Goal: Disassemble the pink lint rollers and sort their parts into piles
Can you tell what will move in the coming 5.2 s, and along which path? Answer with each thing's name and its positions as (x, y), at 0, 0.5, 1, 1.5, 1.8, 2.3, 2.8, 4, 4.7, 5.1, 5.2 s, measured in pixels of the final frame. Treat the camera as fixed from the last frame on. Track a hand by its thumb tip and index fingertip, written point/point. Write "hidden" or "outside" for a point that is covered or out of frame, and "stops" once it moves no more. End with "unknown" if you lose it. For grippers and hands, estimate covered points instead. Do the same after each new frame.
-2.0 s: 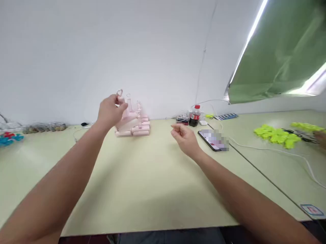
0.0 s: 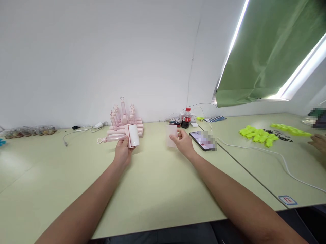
pink lint roller head frame: (127, 136) (135, 140) (139, 142) (141, 142) (152, 145) (147, 146) (145, 161) (143, 164) (140, 163) (136, 160) (133, 157)
translucent pink handle tube: (115, 138) (121, 138) (127, 139) (129, 138) (138, 142) (136, 158) (134, 178) (135, 180) (133, 180) (127, 176) (128, 172)
pink heart-shaped handle cap: (101, 140) (108, 137) (114, 136) (118, 136) (123, 138) (122, 162) (120, 194) (124, 200) (122, 199) (117, 194) (120, 190)
translucent roller cover: (172, 136) (173, 142) (170, 144) (166, 144) stops
white adhesive roll: (133, 136) (141, 140) (145, 143) (146, 143) (157, 148) (154, 153) (151, 159) (146, 157) (145, 152) (148, 147) (150, 147)
left hand: (129, 134)/(129, 135) (136, 137)/(134, 140) (140, 139)/(139, 143) (142, 139)/(141, 144) (152, 146)/(151, 154) (150, 152)/(149, 139) (147, 155)/(144, 152) (143, 151)/(136, 151) (141, 150)/(136, 151) (136, 149)/(129, 149) (134, 147)/(126, 148)
right hand: (170, 134)/(173, 132) (172, 136)/(179, 132) (170, 138)/(174, 135) (170, 138)/(168, 135) (156, 150)/(158, 145) (155, 160)/(154, 152) (151, 168)/(150, 158) (144, 160)/(141, 150) (143, 156)/(141, 148) (147, 153)/(149, 141) (147, 153)/(149, 141)

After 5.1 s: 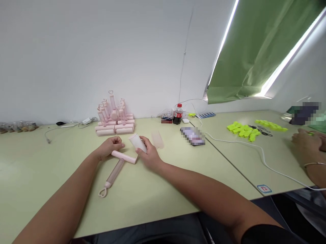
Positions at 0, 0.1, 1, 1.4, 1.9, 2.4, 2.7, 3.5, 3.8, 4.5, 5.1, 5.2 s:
pink lint roller head frame: (124, 157) (122, 154) (116, 145) stops
translucent pink handle tube: (115, 173) (116, 169) (123, 158) (123, 158) (123, 158) (123, 158) (123, 158) (123, 158) (123, 158) (123, 158) (123, 155) (123, 154)
pink heart-shaped handle cap: (103, 192) (108, 187) hidden hidden (125, 165) (125, 165) (125, 165) (125, 165) hidden hidden hidden hidden
white adhesive roll: (138, 144) (139, 143) (147, 141) (143, 138) (134, 143) (135, 147) (135, 146) (136, 141) (148, 136) (166, 129) (164, 127) (163, 129)
round pink end cap: hidden hidden (142, 163) (141, 163) (141, 163) (141, 163) (141, 163) (141, 163) (141, 163) (139, 160) (138, 158) (138, 157)
left hand: (126, 145)/(118, 145) (123, 144)/(115, 144) (147, 157)/(144, 143) (140, 146)/(138, 141) (126, 136)/(122, 131) (129, 137)/(126, 135) (129, 136)/(126, 136) (129, 134)/(126, 134) (141, 144)/(140, 139) (143, 159)/(146, 161) (138, 154)/(139, 153) (139, 158)/(138, 156)
right hand: (136, 149)/(139, 137) (137, 149)/(139, 137) (143, 145)/(150, 133) (147, 142)/(152, 134) (144, 147)/(144, 136) (143, 153)/(139, 145) (143, 152)/(139, 145) (143, 152)/(145, 137) (152, 135)/(155, 126) (163, 131)/(167, 125) (164, 132)/(161, 128) (151, 145)/(146, 143)

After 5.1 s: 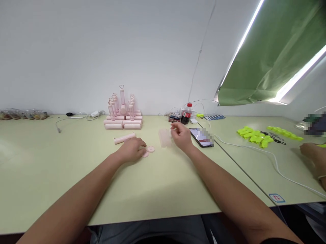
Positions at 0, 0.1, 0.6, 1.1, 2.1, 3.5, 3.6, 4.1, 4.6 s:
pink lint roller head frame: (125, 138) (125, 138) (129, 136) (125, 138) (114, 133) (141, 151) (140, 152) (125, 138) (127, 135)
translucent pink handle tube: (131, 149) (130, 149) (130, 147) (127, 149) (124, 144) (151, 153) (151, 153) (159, 146) (152, 153)
pink heart-shaped handle cap: hidden hidden (132, 158) (131, 160) (135, 149) hidden hidden hidden hidden
round pink end cap: (145, 154) (146, 153) (143, 147) hidden hidden hidden hidden (142, 137) (142, 137)
left hand: (145, 150)/(146, 149) (146, 154)/(145, 152) (131, 135)/(132, 133) (126, 138)/(125, 140) (118, 135)/(114, 138) (146, 149)/(148, 151) (146, 150)/(146, 151) (130, 136)/(128, 136) (127, 135)/(128, 134)
right hand: (172, 131)/(170, 126) (160, 143)/(154, 140) (143, 166)/(140, 152) (131, 172)/(137, 148) (127, 153)/(131, 143) (151, 159)/(155, 159) (151, 160)/(155, 159) (156, 153)/(162, 154) (154, 160)/(157, 159)

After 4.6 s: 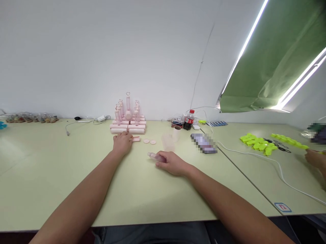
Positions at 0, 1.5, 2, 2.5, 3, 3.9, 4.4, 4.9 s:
translucent pink handle tube: (156, 157) (152, 149) (152, 148) (110, 128) (115, 134) stops
pink heart-shaped handle cap: hidden (165, 156) (164, 155) (163, 153) (158, 161) stops
left hand: (131, 139)/(132, 138) (145, 136)/(145, 145) (145, 134)/(146, 142) (104, 117)/(107, 126) (115, 129)/(112, 134) (117, 139)/(113, 139) (117, 134)/(112, 126) (119, 136)/(114, 131)
right hand: (157, 164)/(161, 164) (159, 153)/(159, 162) (160, 152)/(158, 160) (160, 154)/(163, 162) (155, 164)/(164, 167) stops

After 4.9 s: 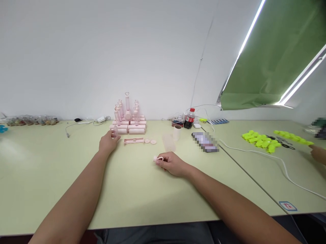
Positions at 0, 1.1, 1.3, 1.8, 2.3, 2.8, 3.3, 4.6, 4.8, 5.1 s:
pink heart-shaped handle cap: (158, 159) (159, 157) (147, 152) (110, 142) stops
pink lint roller with heart handle: hidden hidden hidden hidden hidden (135, 118) (136, 116) (148, 138) (146, 137) (135, 131)
translucent roller cover: hidden hidden hidden hidden hidden hidden hidden (160, 139) (159, 137) (170, 130)
left hand: (119, 136)/(115, 132) (161, 160)/(157, 164) (146, 152)/(141, 156) (111, 140)/(109, 143) (104, 128)/(99, 123) (128, 104)/(127, 102) (138, 110)/(136, 110) (157, 140)/(154, 145) (155, 138)/(152, 144) (142, 131)/(142, 133)
right hand: (155, 161)/(164, 167) (156, 162)/(165, 165) (155, 166)/(154, 166) (155, 165)/(153, 165) (154, 168)/(151, 166) (154, 170)/(150, 167) (153, 168)/(150, 165) (159, 151)/(158, 143) (160, 150)/(162, 137) (169, 138)/(176, 125)

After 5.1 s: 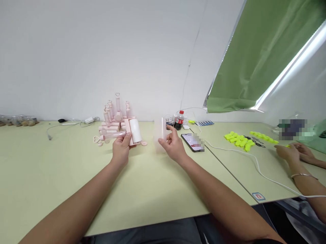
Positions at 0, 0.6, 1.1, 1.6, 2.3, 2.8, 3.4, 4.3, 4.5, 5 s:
pink lint roller with heart handle: (125, 133) (125, 133) (125, 133) (126, 133) (128, 134) (128, 135) (128, 134) (128, 134) (129, 134) (116, 128)
translucent roller cover: (160, 131) (150, 139) (150, 139) (150, 139) (152, 140) (150, 141) (156, 144) (150, 143) (152, 142) (153, 140)
left hand: (132, 132)/(132, 135) (131, 132)/(131, 135) (131, 133)/(131, 136) (133, 133)/(132, 137) (134, 134)/(133, 138) (134, 135)/(133, 138) (134, 134)/(133, 138) (134, 134)/(133, 138) (135, 134)/(133, 138) (123, 128)/(123, 131)
right hand: (159, 139)/(165, 127) (149, 143)/(152, 136) (146, 142)/(149, 138) (146, 145)/(152, 142) (150, 149)/(153, 144) (146, 144)/(154, 141) (164, 155)/(154, 145) (154, 149)/(147, 140) (155, 150)/(149, 140) (134, 155)/(142, 150)

